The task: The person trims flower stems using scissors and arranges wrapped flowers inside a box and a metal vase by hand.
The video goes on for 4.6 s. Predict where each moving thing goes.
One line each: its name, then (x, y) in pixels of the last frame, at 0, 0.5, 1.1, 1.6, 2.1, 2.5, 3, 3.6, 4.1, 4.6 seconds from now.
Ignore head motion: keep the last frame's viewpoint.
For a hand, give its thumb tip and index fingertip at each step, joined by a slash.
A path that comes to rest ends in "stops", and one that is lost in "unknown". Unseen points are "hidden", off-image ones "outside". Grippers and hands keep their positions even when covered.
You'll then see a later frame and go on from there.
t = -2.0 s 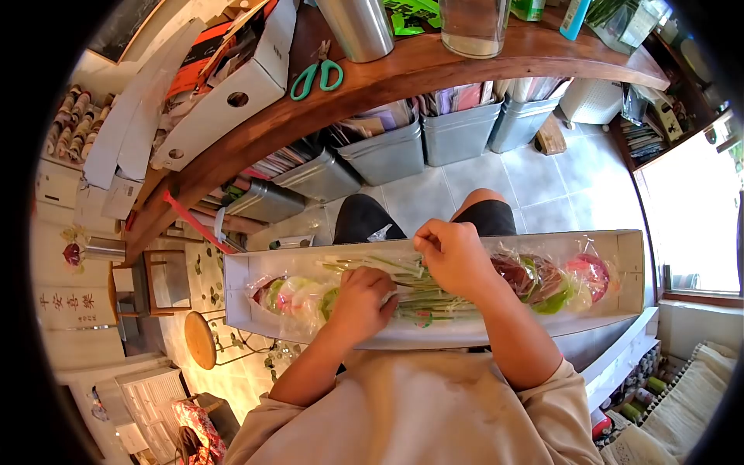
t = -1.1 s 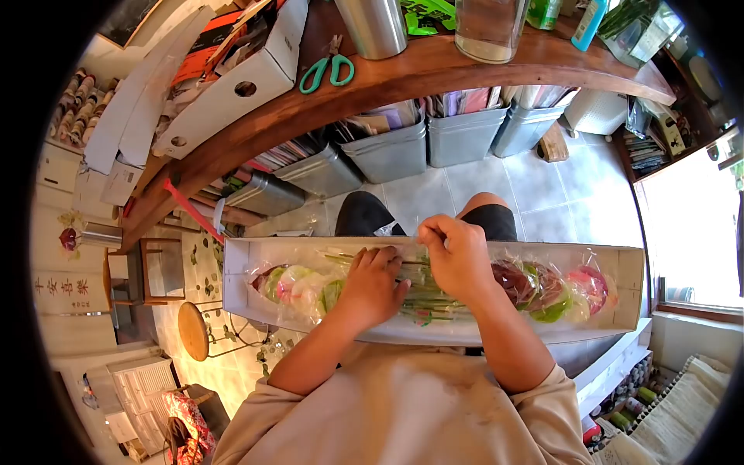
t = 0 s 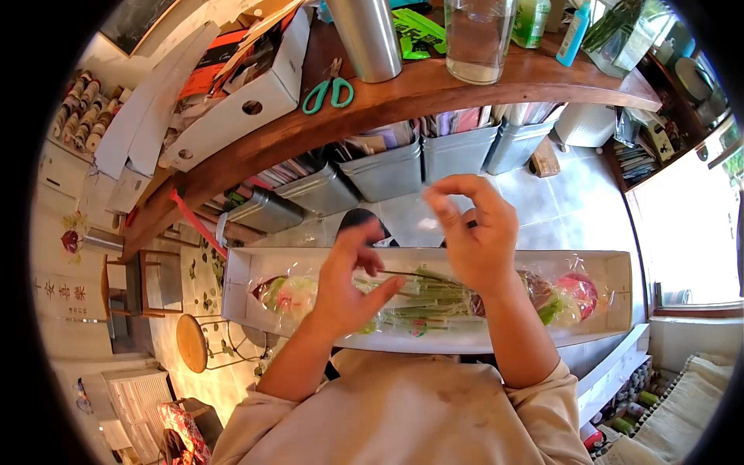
long white cardboard flower box: (427, 301) (427, 301) (432, 311) (412, 309) (412, 309) (407, 307) (403, 304) (405, 307) (400, 306) (393, 298)
scrap of clear plastic: (428, 215) (323, 187) (366, 262) (355, 253) stops
left hand: (397, 278)/(388, 245) (296, 176)/(300, 165) (350, 278)/(363, 270) (357, 350)/(363, 339) (402, 360)/(409, 350) (415, 357)/(404, 355) (396, 358)/(401, 350) (397, 360)/(399, 356) (398, 362)/(397, 358) (406, 352)/(398, 342)
right hand: (434, 197)/(440, 191) (406, 262)/(409, 234) (439, 251)/(439, 237) (426, 337)/(421, 334) (466, 340)/(462, 332) (445, 326)/(440, 320) (436, 338)/(432, 333) (443, 350)/(440, 347) (443, 347)/(444, 346) (438, 306)/(432, 304)

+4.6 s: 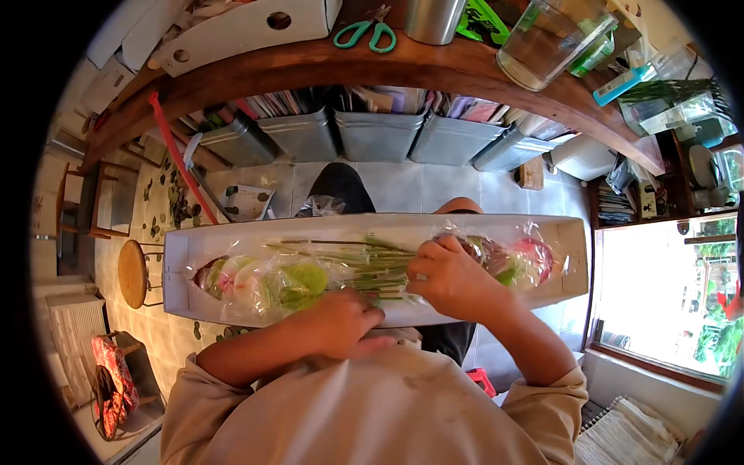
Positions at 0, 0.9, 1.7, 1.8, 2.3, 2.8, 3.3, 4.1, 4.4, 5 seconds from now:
long white cardboard flower box: (374, 271) (397, 268) (406, 270) (408, 270) (399, 273) (400, 271) (413, 280) (390, 265) (399, 258) (424, 272)
wrapped dark maroon anthurium: (451, 244) (451, 244) (451, 244) (451, 251) (446, 250) (447, 246) (468, 274) (460, 319) (457, 296) (478, 267)
wrapped green anthurium: (500, 271) (500, 271) (500, 271) (500, 271) hidden hidden hidden (482, 350) (471, 333) (487, 301)
wrapped red anthurium: (514, 278) (514, 278) (514, 278) (514, 278) hidden hidden hidden hidden (504, 342) (509, 327)
crumpled strip of clear tape: hidden hidden (420, 289) (419, 289) (382, 259) (404, 279) (421, 293) (399, 331) (395, 298) (423, 231)
left hand: (378, 332)/(372, 321) (403, 313)/(413, 306) (404, 302)/(409, 296) (401, 303)/(405, 296) (381, 265)/(374, 263) (393, 281)/(392, 282) (398, 313)/(408, 311) (384, 316)/(385, 317) (384, 293)/(386, 292) (418, 233)/(416, 227)
right hand: (424, 292)/(419, 288) (454, 305)/(456, 306) (441, 318)/(444, 298) (432, 303)/(435, 278) (424, 280)/(431, 258) (435, 264)/(434, 250) (462, 269)/(472, 234) (454, 237)/(466, 248) (459, 234)/(467, 241) (528, 238)/(516, 216)

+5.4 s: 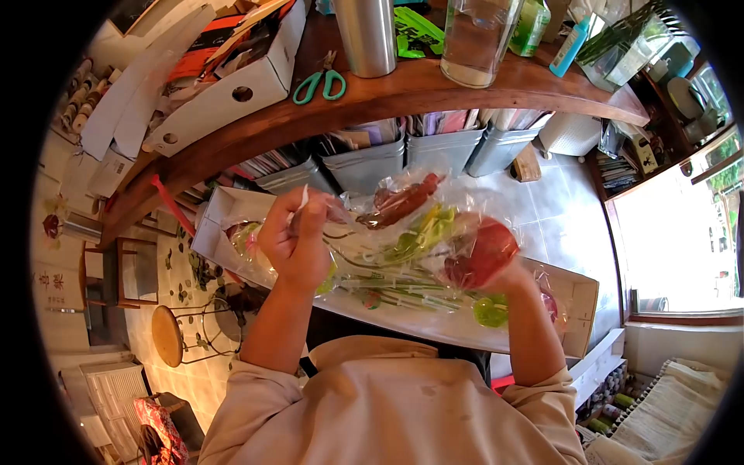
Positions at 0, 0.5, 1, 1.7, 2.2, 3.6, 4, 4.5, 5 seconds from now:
wrapped dark maroon anthurium: (403, 201) (434, 214) (430, 201) (433, 166) (487, 163) (585, 167) (629, 185) (670, 178) (617, 124)
wrapped green anthurium: (423, 234) (448, 252) (450, 254) (455, 208) (511, 192) (634, 224) (670, 232) (691, 245) (665, 189)
wrapped red anthurium: (482, 252) (502, 271) (499, 298) (509, 259) (551, 251) hidden hidden hidden (695, 229)
crumpled strip of clear tape: (329, 207) (368, 218) (359, 217) (333, 134) (396, 109) hidden hidden hidden hidden
left hand: (315, 205)/(321, 202) (368, 215)/(374, 214) (329, 195)/(341, 182) (314, 184)/(314, 173) (342, 229)/(332, 206) (418, 314)/(445, 292) (416, 295)/(417, 308) (164, 168)/(170, 164) (87, 105)/(85, 91)
right hand: (451, 266)/(436, 252) (355, 255)/(358, 230) (362, 236)/(364, 227) (382, 215)/(385, 232) (431, 190)/(425, 230) (541, 218)/(517, 279) (591, 234)/(562, 286) (636, 220)/(608, 269) (546, 191)/(544, 235)

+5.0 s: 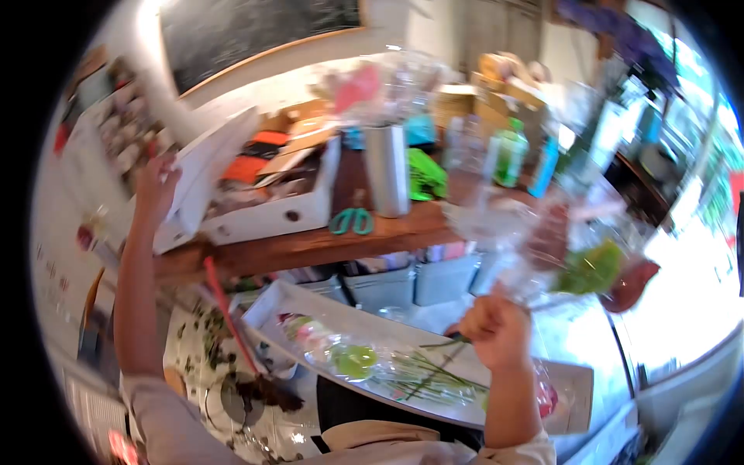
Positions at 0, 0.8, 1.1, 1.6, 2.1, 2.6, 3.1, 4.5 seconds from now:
wrapped dark maroon anthurium: (548, 238) (477, 248) (443, 238) (422, 233) (375, 312) (413, 338) (415, 299) (409, 280)
wrapped green anthurium: (591, 269) (504, 282) (485, 249) (465, 226) (445, 359) (479, 313) (471, 300) (443, 249)
wrapped red anthurium: (629, 285) (588, 311) (547, 253) (553, 237) (553, 277) (552, 263) (546, 248) (510, 223)
crumpled strip of clear tape: hidden (360, 280) (348, 274) (360, 312) (371, 393) (445, 445) (413, 427) (399, 371)
left hand: (173, 170)/(171, 155) (429, 287)/(419, 288) (400, 277)/(393, 278) (409, 304)/(394, 283) (401, 400)/(413, 297) (421, 360)/(413, 304) (415, 340)/(414, 293) (414, 335)/(425, 315)
right hand: (492, 294)/(495, 320) (438, 331)/(445, 339) (448, 313)/(430, 342) (455, 302)/(461, 307) (464, 325)/(437, 313) (453, 336)/(435, 312) (455, 351)/(449, 297) (442, 313)/(460, 310)

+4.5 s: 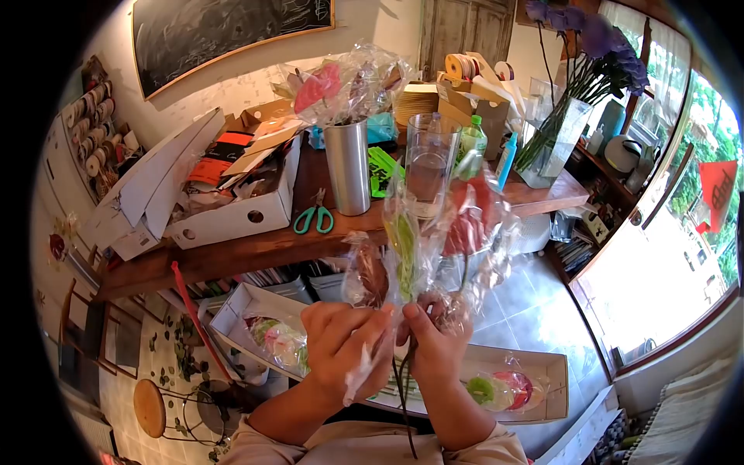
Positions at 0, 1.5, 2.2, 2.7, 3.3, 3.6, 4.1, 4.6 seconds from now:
wrapped dark maroon anthurium: (370, 273) (373, 268) (375, 270) (370, 274) (355, 272) (299, 261) (313, 251) (284, 261)
wrapped green anthurium: (403, 242) (405, 247) (404, 245) (413, 255) (423, 237) (487, 218) (455, 249) outside
wrapped red anthurium: (470, 214) (459, 201) (455, 207) (448, 204) (452, 199) (528, 221) (504, 184) outside
crumpled strip of clear tape: (366, 366) (409, 374) (413, 368) (408, 372) (360, 382) (256, 397) (266, 363) (266, 381)
left hand: (379, 329)/(388, 307) (399, 339)/(421, 313) (404, 337)/(420, 313) (405, 339)/(417, 315) (379, 331)/(379, 321) (287, 336)/(281, 313) (291, 318)/(288, 298) (274, 328)/(267, 314)
right hand: (406, 306)/(423, 303) (422, 296)/(423, 293) (422, 300)/(419, 298) (426, 297)/(421, 297) (443, 272)/(436, 276) (499, 256)/(489, 263) (513, 267)/(473, 268) (496, 21)/(508, 33)

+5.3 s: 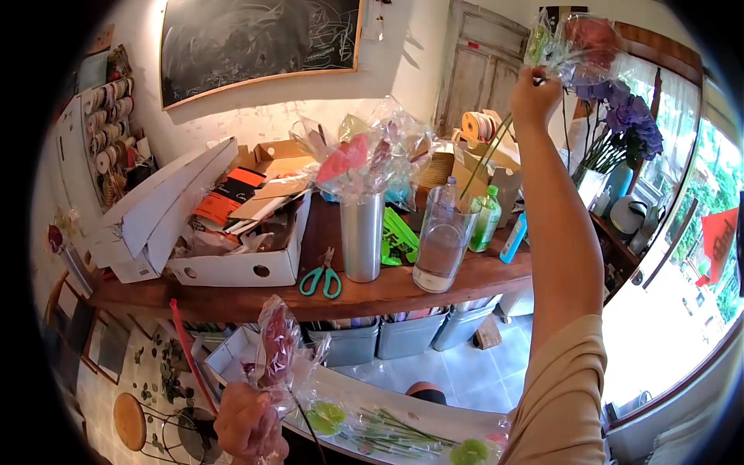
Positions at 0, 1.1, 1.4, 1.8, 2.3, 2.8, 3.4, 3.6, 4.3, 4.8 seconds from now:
wrapped dark maroon anthurium: (277, 343) (290, 355) (282, 356) (278, 358) (276, 361) (291, 364) (354, 308) (380, 308) (487, 350) (529, 293)
wrapped green anthurium: (538, 46) (484, 150) (476, 164) (489, 179) stops
wrapped red anthurium: (593, 43) (524, 147) (521, 139) (505, 144) (543, 171) (548, 204) (542, 232) (532, 224) (539, 204) (557, 197)
crumpled strip of clear tape: (267, 436) (274, 444) (268, 445) (264, 448) (264, 452) (275, 449) (305, 379) (312, 355) (452, 303) (492, 257)
left hand: (271, 410)/(265, 400) (285, 425)/(274, 411) (277, 426)/(266, 412) (272, 427)/(263, 414) (270, 426)/(261, 417) (284, 429)/(275, 418) (326, 358)/(319, 361) (347, 348)/(346, 344) (455, 337)/(458, 284) (504, 290)/(510, 254)
right hand: (526, 64)/(523, 75) (469, 196)/(471, 187) (477, 191)/(481, 185) (472, 191)/(467, 195) (472, 202)/(472, 208) (470, 240)/(472, 237) (468, 281)/(452, 247) (461, 295)/(445, 256) (509, 220)/(478, 219) (529, 219)/(494, 206)

